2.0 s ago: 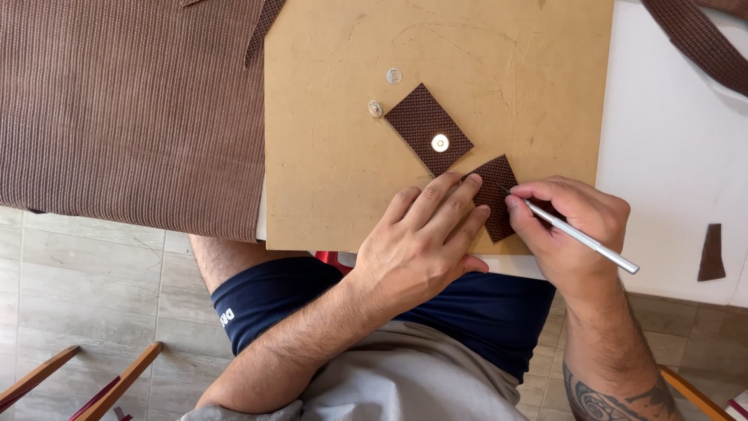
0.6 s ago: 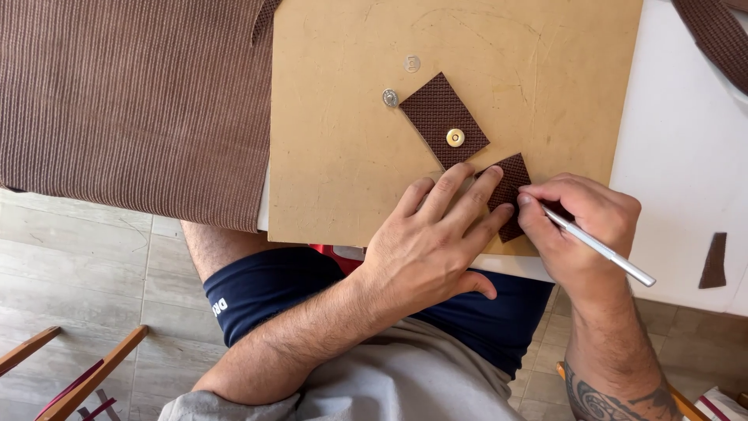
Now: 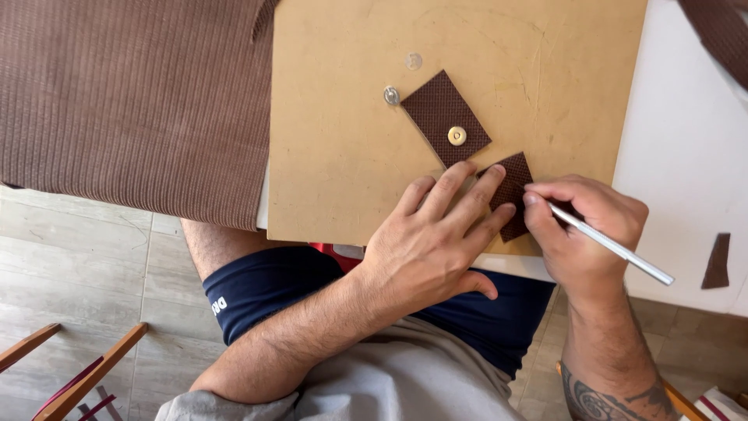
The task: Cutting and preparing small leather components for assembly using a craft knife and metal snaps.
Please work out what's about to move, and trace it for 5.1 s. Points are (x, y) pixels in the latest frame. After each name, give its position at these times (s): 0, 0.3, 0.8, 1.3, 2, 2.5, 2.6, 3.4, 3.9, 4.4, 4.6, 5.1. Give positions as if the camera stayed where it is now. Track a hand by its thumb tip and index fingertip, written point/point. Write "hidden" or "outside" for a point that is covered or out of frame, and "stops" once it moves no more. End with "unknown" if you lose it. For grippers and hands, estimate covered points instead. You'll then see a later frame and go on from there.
silver craft knife: (602, 239) (596, 235) (592, 231) (594, 238) (590, 239) (588, 237) (588, 237) (592, 236) (587, 234) stops
left hand: (492, 296)/(508, 201) (493, 294)/(509, 203) (491, 294)/(509, 200) (491, 294)/(508, 202) (503, 301)/(504, 209) (510, 300)/(498, 210) stops
right hand: (535, 184)/(531, 192) (532, 183)/(528, 189) (527, 182)/(526, 188) (530, 188)/(529, 194) (523, 187)/(523, 195) stops

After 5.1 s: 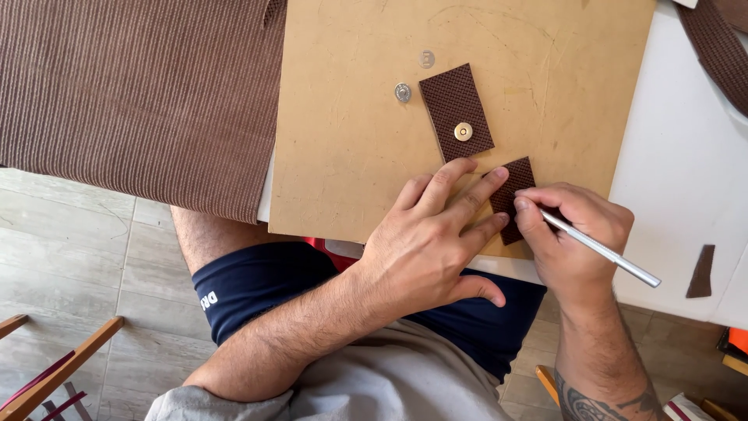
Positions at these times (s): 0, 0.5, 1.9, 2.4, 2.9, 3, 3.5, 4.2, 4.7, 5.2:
silver craft knife: (589, 242) (592, 250) (572, 167) stops
brown textured leather rectangle: (510, 196) (511, 198) (435, 199) (471, 197) (483, 205) (483, 204) (481, 212) (499, 240) (494, 239) (489, 248)
pronged metal snap half: (402, 91) (402, 91) (507, 140) (473, 213) (494, 210) (493, 209) (493, 213) (498, 239) (488, 234) (493, 241)
left hand: (509, 303)/(504, 212) (507, 297)/(503, 213) (401, 187)/(385, 157) (450, 199)/(446, 162) (459, 203)/(460, 168) (459, 202)/(457, 172) (463, 209)/(465, 187) (483, 249)/(480, 209) (473, 233)/(462, 200) (478, 257)/(475, 244)
right hand: (524, 191)/(523, 195) (520, 196)/(523, 206) (497, 151)/(516, 111) (473, 221)/(491, 207) (500, 220)/(519, 207) (500, 220)/(517, 206) (495, 221)/(510, 208) (497, 249)/(584, 233) (493, 240)/(561, 211) (491, 233)/(543, 223)

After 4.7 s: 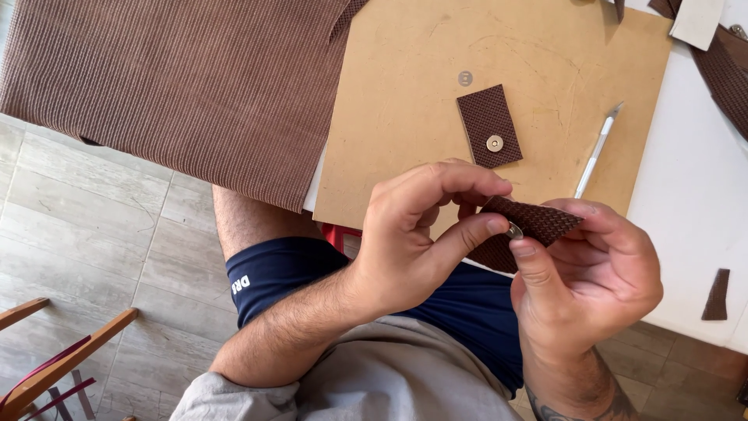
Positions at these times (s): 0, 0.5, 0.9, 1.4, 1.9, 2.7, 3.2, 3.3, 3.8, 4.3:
brown textured leather rectangle: (522, 230) (519, 235) (516, 239) (509, 245) (531, 308) (494, 342) (496, 352) (500, 352) (503, 350) (494, 360)
left hand: (507, 219)/(499, 190) (513, 233)/(512, 223) (510, 235)/(500, 233) (514, 242)/(499, 240) (492, 321)/(509, 304) (498, 378)/(497, 397) (477, 386)/(477, 400) (483, 379)/(479, 402) (485, 392)/(501, 398) (504, 384)/(446, 410)
right hand: (519, 235)/(581, 212) (519, 227)/(566, 220) (515, 230)/(557, 237) (522, 239)/(555, 264) (529, 289)/(559, 288) (520, 382)/(524, 397) (522, 391)/(535, 397) (545, 335)/(530, 379) (558, 372)/(539, 400) (545, 409)/(511, 369)

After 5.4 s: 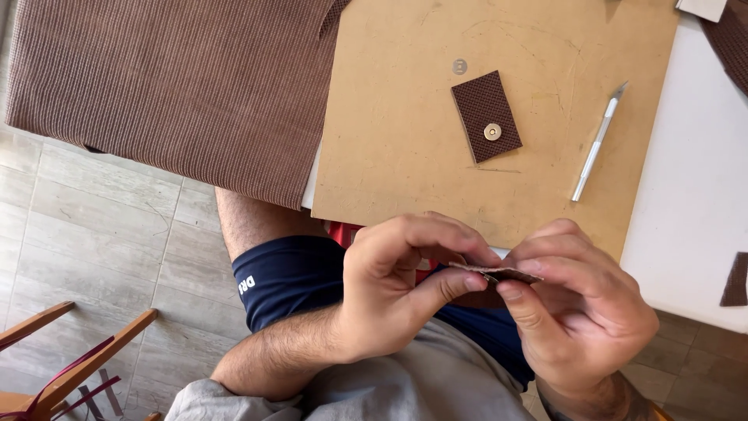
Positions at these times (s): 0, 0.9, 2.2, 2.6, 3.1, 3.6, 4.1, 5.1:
silver craft knife: (597, 143) (597, 143) (597, 143) (597, 143) (597, 143) (597, 143) (608, 162) (591, 202)
brown textured leather rectangle: (496, 277) (477, 295) (499, 248) (508, 210) (497, 214) (487, 195) (491, 190) (492, 205)
pronged metal snap half: (491, 278) hidden (497, 245) (496, 229) (495, 208) (486, 192) (479, 180) (480, 203)
left hand: (484, 280)/(473, 248) (469, 254)/(471, 286) (488, 243)/(478, 212) (501, 200)/(509, 184) (494, 206)/(488, 205) (481, 185)/(471, 189) (477, 189)/(484, 177) (464, 194)/(477, 189)
right hand: (500, 279)/(525, 265) (489, 291)/(493, 294) (518, 240)/(530, 242) (524, 203)/(549, 189) (511, 191)/(531, 182) (509, 174)/(519, 169) (624, 149)/(608, 116) (530, 180)/(524, 193)

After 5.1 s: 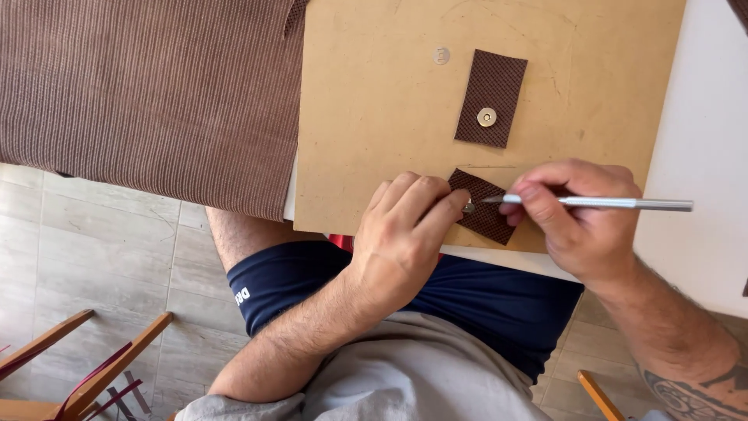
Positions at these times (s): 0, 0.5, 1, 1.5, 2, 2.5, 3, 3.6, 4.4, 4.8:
silver craft knife: (590, 202) (570, 216) (558, 214) (547, 209) (549, 207) (549, 203) (548, 207) (560, 206) (564, 141) (564, 141)
brown textured leather rectangle: (482, 208) (472, 201) (470, 200) (467, 200) (467, 199) (468, 199) (468, 198) (469, 200) (471, 199) (478, 205)
left hand: (451, 198)/(465, 192) (445, 206)/(454, 204) (448, 203)/(455, 204) (449, 203)/(452, 204) (446, 201)/(452, 204) (446, 201)/(452, 204) (444, 198)/(450, 204) (445, 199)/(453, 202) (437, 212)/(457, 166) (462, 191)/(462, 194)
right hand: (522, 178)/(517, 191) (501, 201)/(502, 201) (491, 199)/(494, 203) (480, 202)/(483, 201) (484, 199)/(489, 203) (483, 200)/(485, 201) (484, 199)/(487, 203) (490, 198)/(491, 203) (468, 205)/(473, 205) (473, 206)/(476, 211)

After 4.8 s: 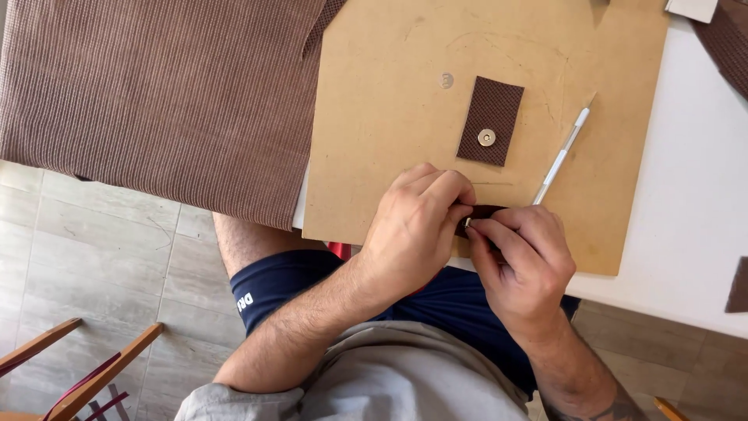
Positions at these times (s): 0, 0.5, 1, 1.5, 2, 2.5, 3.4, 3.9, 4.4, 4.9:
brown textured leather rectangle: (479, 216) (474, 215) (483, 227) (492, 278) (492, 321) (479, 236) (468, 250) (395, 176) (368, 159) (387, 170)
pronged metal snap half: (467, 222) (466, 222) hidden hidden hidden (478, 232) hidden hidden (364, 146) (383, 160)
slotted metal washer: (445, 81) (445, 81) (445, 81) (445, 81) (445, 81) (445, 81) (445, 81) (440, 80) (433, 174) (425, 275)
left hand: (465, 203)/(464, 206) (466, 205)/(463, 205) (473, 229)/(473, 225) (462, 313)/(459, 310) (469, 357)/(468, 354) (431, 217)/(430, 179) (466, 231)/(462, 203) (404, 162)/(392, 127) (344, 145)/(335, 111) (370, 163)/(359, 139)
right hand: (475, 217)/(477, 222) (472, 214)/(474, 220) (475, 216)/(496, 205) (487, 278)/(508, 276) (514, 311)/(506, 316) (498, 253)/(523, 238) (475, 238)/(478, 232) (450, 80)/(447, 60) (427, 180)/(436, 178) (431, 267)/(436, 259)

